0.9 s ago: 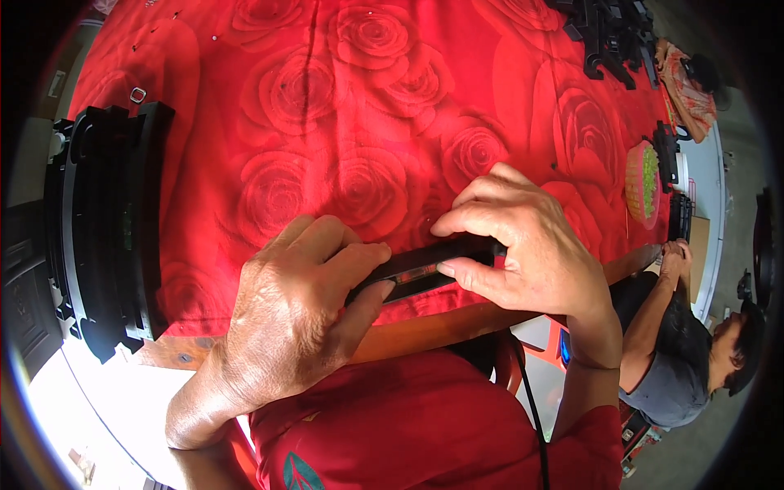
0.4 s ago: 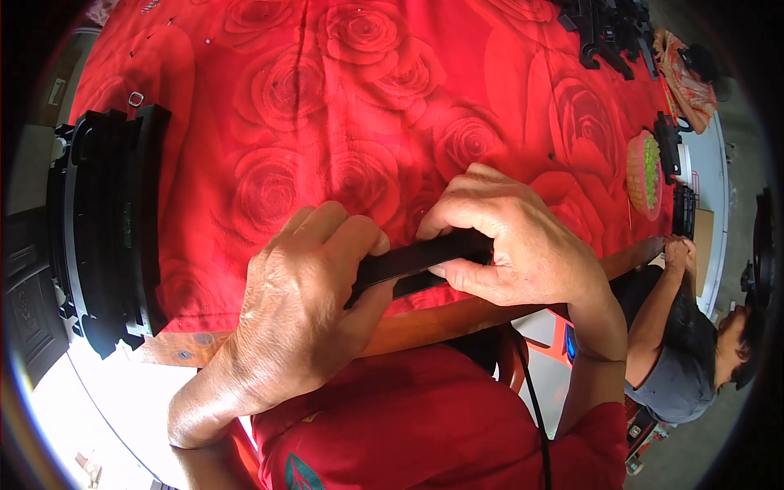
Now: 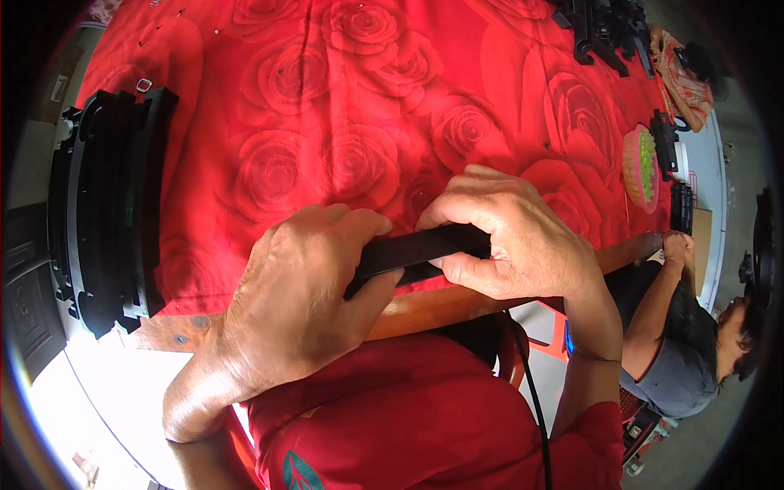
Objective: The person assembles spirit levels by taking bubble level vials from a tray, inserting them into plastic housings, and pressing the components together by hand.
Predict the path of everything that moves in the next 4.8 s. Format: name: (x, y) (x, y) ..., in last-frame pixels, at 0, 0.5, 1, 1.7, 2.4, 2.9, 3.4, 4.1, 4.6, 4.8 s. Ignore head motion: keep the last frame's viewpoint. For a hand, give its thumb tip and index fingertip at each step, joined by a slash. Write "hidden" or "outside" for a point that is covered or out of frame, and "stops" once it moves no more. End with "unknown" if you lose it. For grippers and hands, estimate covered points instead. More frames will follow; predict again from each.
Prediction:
black plastic spirit level housing: (410, 252) (416, 269) (413, 266) (410, 269) (418, 260) (419, 264) (418, 261) (417, 252) (420, 243) (413, 253)
left hand: (379, 271)/(380, 237) (377, 298)/(380, 281) (370, 295)/(369, 276) (366, 290)/(357, 268) (377, 276)/(374, 247) (389, 282)/(400, 266) (388, 283)/(390, 259) (386, 270)/(395, 251) (401, 276)/(372, 215) (384, 285)/(370, 245)
right hand: (441, 260)/(439, 234) (454, 275)/(445, 248) (450, 278)/(441, 245) (435, 275)/(457, 258) (460, 274)/(439, 243) (453, 268)/(441, 240) (454, 274)/(438, 230) (451, 263)/(438, 236) (466, 251)/(462, 223) (468, 260)/(457, 226)

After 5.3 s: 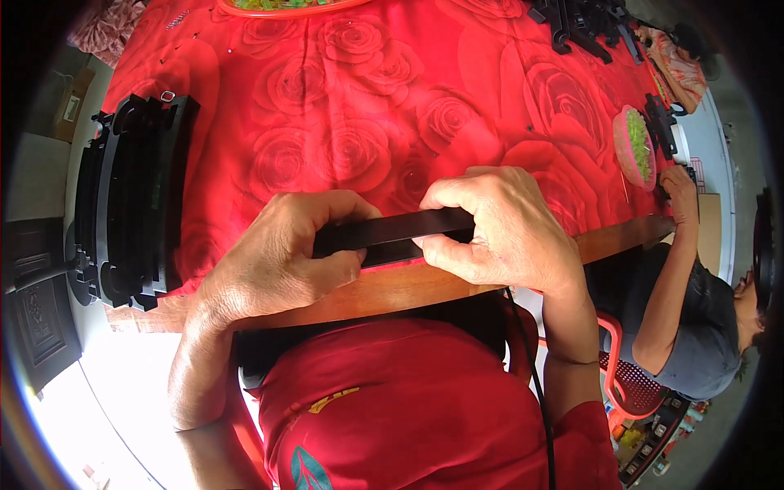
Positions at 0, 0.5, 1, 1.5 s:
left hand: (352, 267)/(374, 234) (367, 248)/(368, 228) (354, 242)/(350, 219) (365, 253)/(355, 213)
right hand: (433, 239)/(441, 221) (431, 239)/(435, 221) (430, 233)/(430, 211) (421, 226)/(437, 197)

